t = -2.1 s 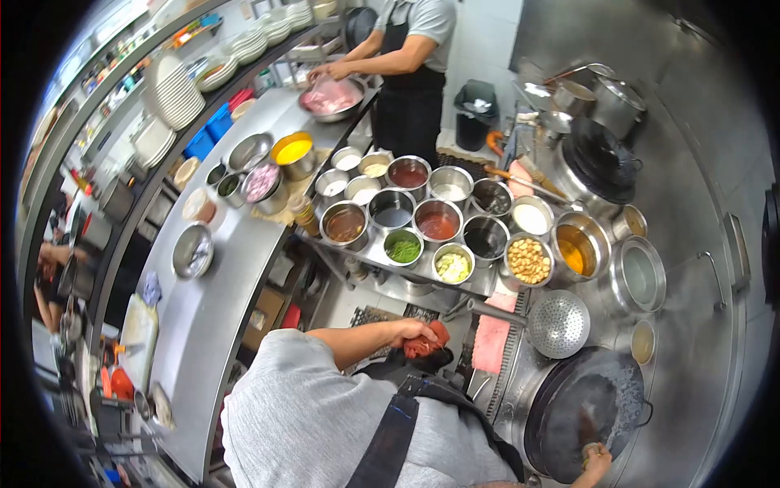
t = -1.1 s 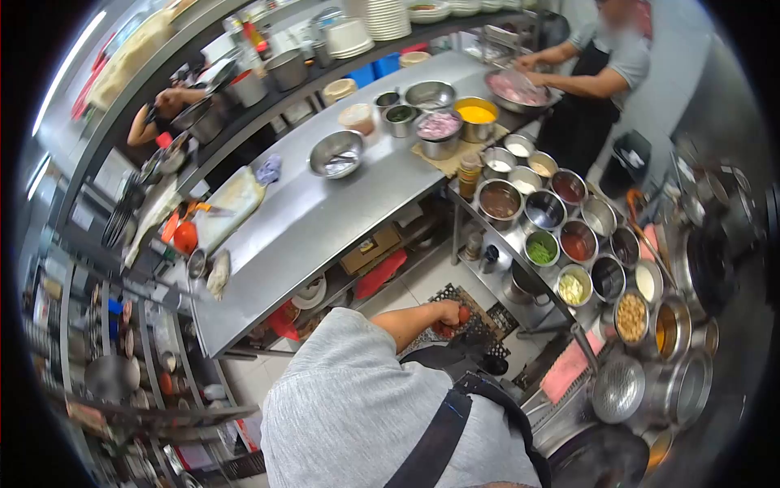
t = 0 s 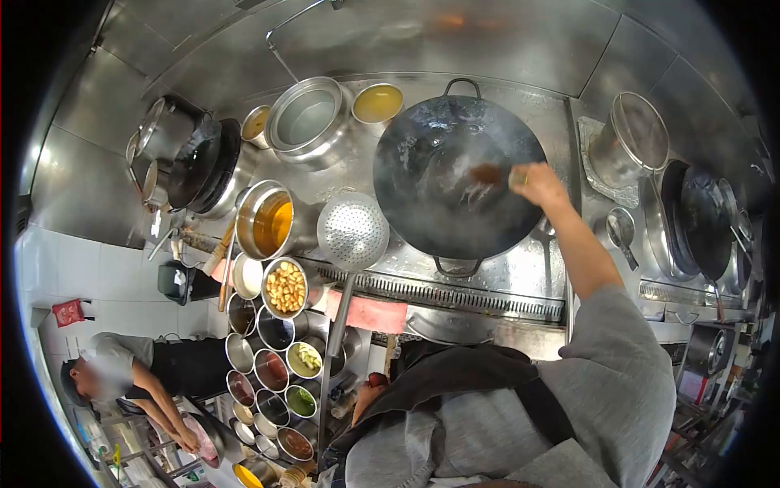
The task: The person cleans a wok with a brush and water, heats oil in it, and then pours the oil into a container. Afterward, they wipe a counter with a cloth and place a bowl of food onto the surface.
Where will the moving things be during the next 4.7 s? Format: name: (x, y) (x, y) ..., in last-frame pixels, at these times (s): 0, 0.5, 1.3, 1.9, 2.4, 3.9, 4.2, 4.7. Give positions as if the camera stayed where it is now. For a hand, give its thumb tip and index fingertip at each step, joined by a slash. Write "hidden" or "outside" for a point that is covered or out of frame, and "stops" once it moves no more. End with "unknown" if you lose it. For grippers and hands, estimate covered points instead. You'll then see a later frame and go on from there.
large black wok: (459, 177) (459, 177) (459, 177) (462, 184) (436, 207) (464, 182) (464, 175) (458, 174)
bamboo wok brush: (500, 177) (500, 204) (565, 168) (552, 261) (511, 289) (594, 99) (474, 166) (509, 116)
red cloth: (377, 381) (377, 381) (405, 320) (442, 275) (361, 266) (417, 261) (431, 255) (440, 259)
left hand: (383, 383)/(373, 380) (387, 387)/(380, 385) (401, 308)/(410, 303) (446, 269)/(442, 257) (365, 272)/(370, 263) (421, 261)/(422, 255) (436, 254)/(433, 248) (437, 252)/(437, 251)
right hand: (510, 181)/(508, 168) (520, 207)/(517, 187) (581, 198)/(582, 178) (576, 298)/(580, 272) (543, 323)/(540, 298) (596, 142)/(609, 125) (482, 182)/(491, 166) (514, 152)/(522, 130)

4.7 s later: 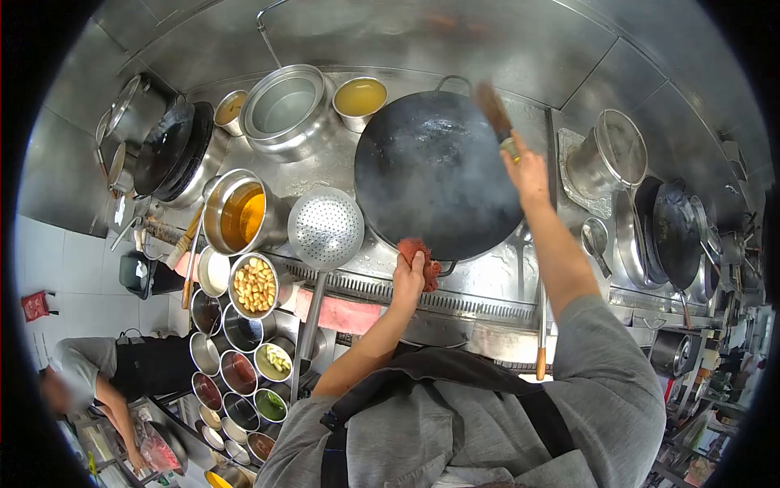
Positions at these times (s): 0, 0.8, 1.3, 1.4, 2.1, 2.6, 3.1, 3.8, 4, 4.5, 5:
bamboo wok brush: (498, 122) (549, 228) (515, 318) stops
red cloth: (419, 261) (361, 312) (365, 318) (358, 312) (360, 313) hidden hidden hidden hidden hidden hidden
left hand: (417, 254)/(415, 252) (366, 318)/(352, 303) (366, 329)/(348, 315) (362, 327)/(351, 318) (392, 383)/(394, 379) (428, 365)/(427, 364) (495, 408)/(494, 401) (516, 417)/(515, 409) (513, 411)/(510, 402) (497, 396)/(493, 386) (510, 402)/(507, 396)
right hand: (501, 158)/(511, 137) (549, 277)/(564, 258) (531, 338)/(533, 337) (537, 342)/(536, 340) (510, 430)/(510, 429) (516, 475)/(513, 472) outside outside/(509, 486) (521, 487)/(519, 484) (524, 476)/(522, 477) (515, 486)/(515, 484)

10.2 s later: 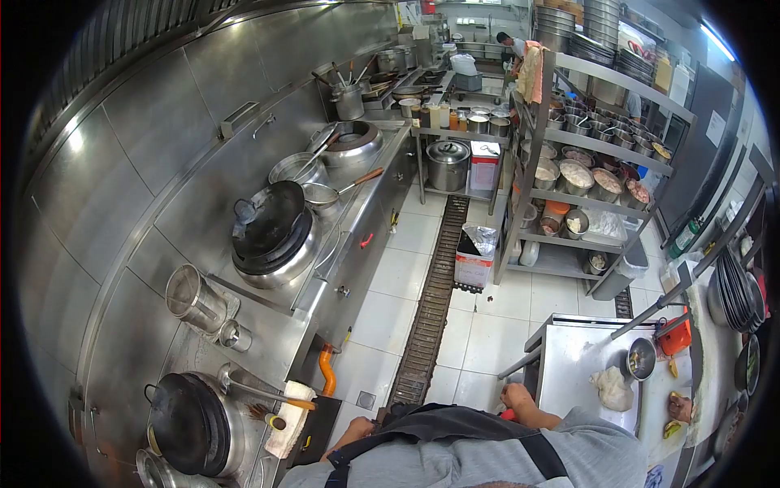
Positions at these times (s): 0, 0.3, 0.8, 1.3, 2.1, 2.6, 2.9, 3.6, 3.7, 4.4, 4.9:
long steel ladle with wooden grip: (261, 392) (261, 392) (261, 392) (261, 392) (215, 359) (218, 254) (191, 271) (188, 288) (186, 288) (154, 303) (155, 376)
round wire mesh strainer: (183, 289) (183, 289) (183, 289) (183, 289) (183, 289) (182, 292) (155, 360) (179, 428) (180, 420) (176, 406) (181, 420)
left hand: (373, 427)/(370, 428) (373, 427)/(370, 430) (368, 426)/(365, 425) (335, 468)/(334, 467) (251, 413)/(254, 409) (192, 313)/(194, 312) (183, 377)/(182, 375) (210, 447)/(209, 445) (209, 444)/(208, 442) (201, 440)/(201, 438) (208, 452)/(207, 449)
right hand: (503, 394)/(504, 393) (506, 393)/(506, 391) (498, 395)/(499, 392) (351, 393)/(355, 390) (254, 383)/(262, 381) (260, 281)/(256, 269) (214, 255)/(207, 255) (181, 271)/(180, 265) (181, 268)/(180, 261) (154, 280)/(150, 272) (143, 346)/(141, 344)

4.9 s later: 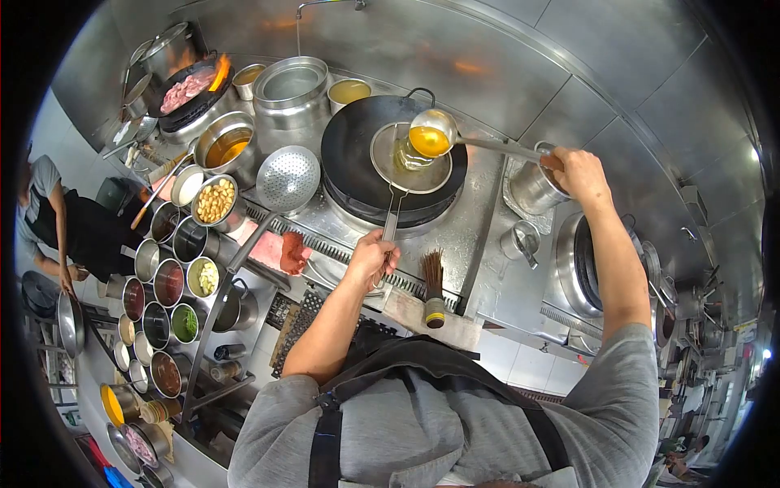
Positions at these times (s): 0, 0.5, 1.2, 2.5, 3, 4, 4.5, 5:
long steel ladle with wooden grip: (484, 144) (576, 121) (580, 191) (475, 139) (505, 141) (504, 285) (503, 281) (489, 291)
round wire mesh strainer: (409, 161) (411, 115) (408, 157) (397, 161) (387, 106) (505, 133) (568, 167) (562, 167)
left hand: (394, 244)/(396, 237) (390, 211)/(393, 203) (394, 249)/(394, 240) (377, 238)/(379, 234) (365, 186)/(358, 176) (514, 171)/(508, 167) (558, 208)/(550, 201) (561, 265)/(562, 247)
right hand: (557, 166)/(557, 158) (640, 163)/(635, 144) (603, 192)/(607, 192) (548, 164)/(546, 154) (533, 236)/(537, 227) (516, 365)/(518, 361) (511, 353)/(514, 351) (478, 362)/(482, 359)

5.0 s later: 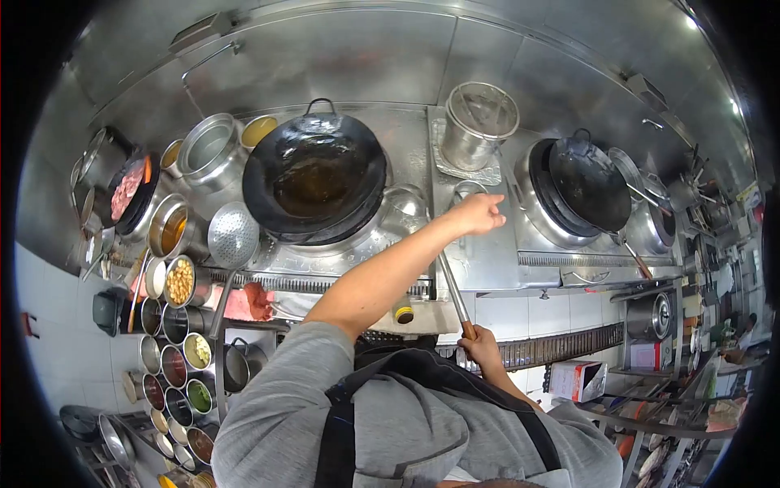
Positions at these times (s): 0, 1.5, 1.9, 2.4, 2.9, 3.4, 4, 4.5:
long steel ladle with wooden grip: (445, 268) (296, 180) (357, 168) (349, 166) (298, 213) (320, 236) (342, 158) (316, 207)
left hand: (499, 217)/(497, 196) (281, 340)/(279, 335) (297, 402)/(299, 403) (298, 378)/(299, 380) (298, 409)/(301, 411) (303, 383)/(304, 384) (293, 392)/(296, 396) (308, 406)/(311, 409)
right hand: (461, 341)/(465, 337) (330, 220)/(332, 212) (428, 210)/(416, 190) (402, 218)/(395, 195) (334, 246)/(334, 244) (387, 277)/(383, 265) (390, 205)/(389, 188) (363, 251)/(361, 237)

